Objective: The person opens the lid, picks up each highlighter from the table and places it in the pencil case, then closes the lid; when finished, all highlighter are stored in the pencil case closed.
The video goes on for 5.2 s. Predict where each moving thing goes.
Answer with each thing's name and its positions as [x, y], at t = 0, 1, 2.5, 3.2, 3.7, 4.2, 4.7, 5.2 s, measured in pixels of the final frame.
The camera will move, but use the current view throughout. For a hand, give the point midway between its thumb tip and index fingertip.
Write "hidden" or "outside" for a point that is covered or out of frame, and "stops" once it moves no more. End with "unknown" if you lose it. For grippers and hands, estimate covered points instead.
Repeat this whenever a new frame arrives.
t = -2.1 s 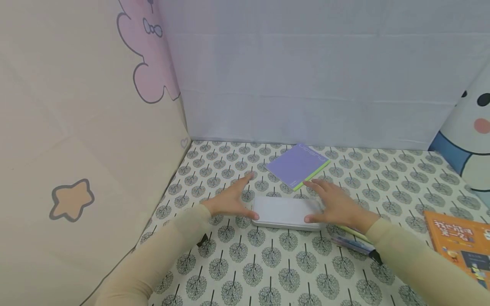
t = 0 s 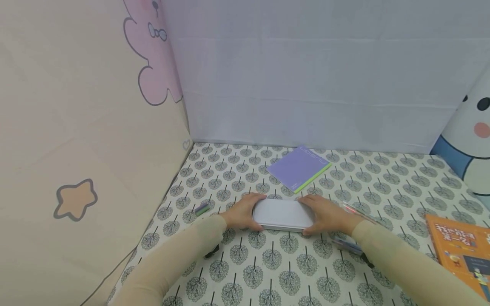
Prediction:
right hand: [299, 216] [308, 203] [311, 176] [311, 176] [317, 176] [334, 178] [351, 186] [359, 202]

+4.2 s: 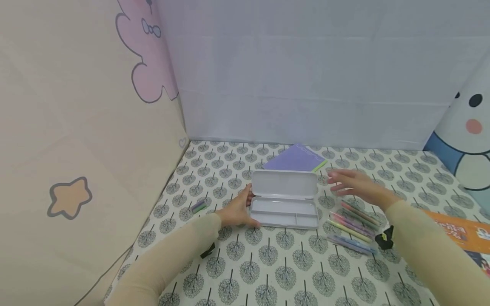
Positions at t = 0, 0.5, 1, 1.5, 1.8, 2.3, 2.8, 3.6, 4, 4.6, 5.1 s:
pale gray-green highlighter: [361, 210] [361, 210] [361, 210] [361, 210] [360, 208] [359, 207] [355, 200] [310, 199] [285, 205] [279, 211] [281, 210]
right hand: [329, 175] [346, 183] [354, 199] [358, 207] [359, 208] [359, 208] [357, 203] [314, 204] [288, 207] [282, 207] [299, 204]

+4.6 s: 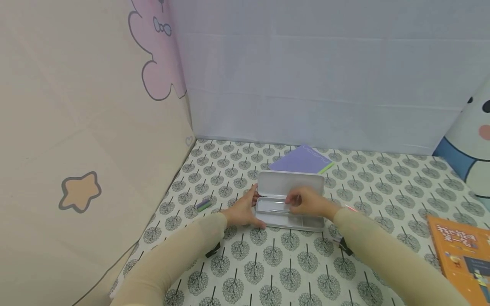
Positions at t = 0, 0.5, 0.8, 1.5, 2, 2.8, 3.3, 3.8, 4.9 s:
coral orange highlighter: [364, 216] [364, 216] [364, 216] [364, 216] [364, 216] [365, 217] [365, 215] [356, 208] [299, 203]
right hand: [288, 208] [305, 205] [321, 204] [354, 209] [369, 217] [370, 222] [372, 219] [365, 209] [307, 203]

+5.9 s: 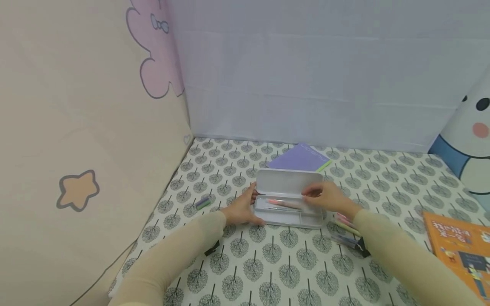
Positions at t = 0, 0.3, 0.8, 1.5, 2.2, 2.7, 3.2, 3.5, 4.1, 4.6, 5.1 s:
green highlighter: [361, 218] [361, 218] [361, 218] [361, 218] [360, 219] [357, 216] [336, 206] [313, 201] [287, 202] [285, 205] [284, 207]
right hand: [302, 198] [315, 197] [344, 199] [364, 219] [362, 223] [359, 220] [337, 207] [317, 204] [292, 205] [291, 203] [307, 203]

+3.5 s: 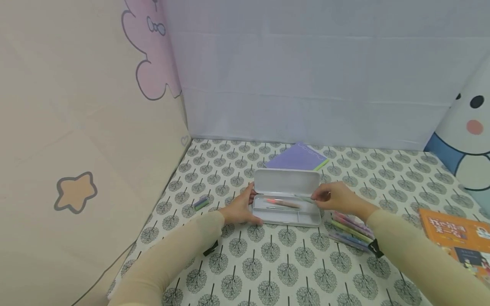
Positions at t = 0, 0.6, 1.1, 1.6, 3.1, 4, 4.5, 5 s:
green highlighter: [310, 200] [285, 201] [283, 204] stops
purple highlighter: [349, 243] [349, 243] [349, 243] [349, 243] [349, 243] [347, 242] [342, 232] [320, 218]
right hand: [315, 203] [290, 204] [289, 202] [305, 201] [349, 247] [346, 244] [341, 237] [321, 220]

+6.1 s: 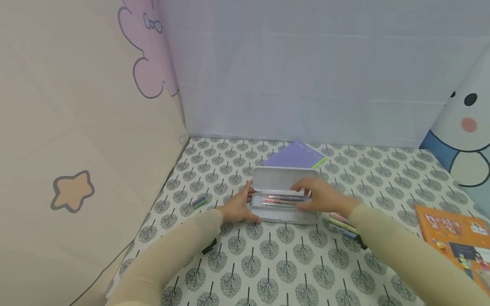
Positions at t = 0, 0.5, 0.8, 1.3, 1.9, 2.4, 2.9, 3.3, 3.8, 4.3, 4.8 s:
lilac pink highlighter: [350, 218] [350, 218] [350, 218] [350, 218] [350, 218] [349, 216] [339, 206] [321, 200] [294, 198] [283, 198] [283, 199]
right hand: [293, 198] [311, 197] [326, 200] [352, 214] [355, 220] [351, 219] [345, 210] [326, 204] [302, 202] [286, 200] [292, 199]

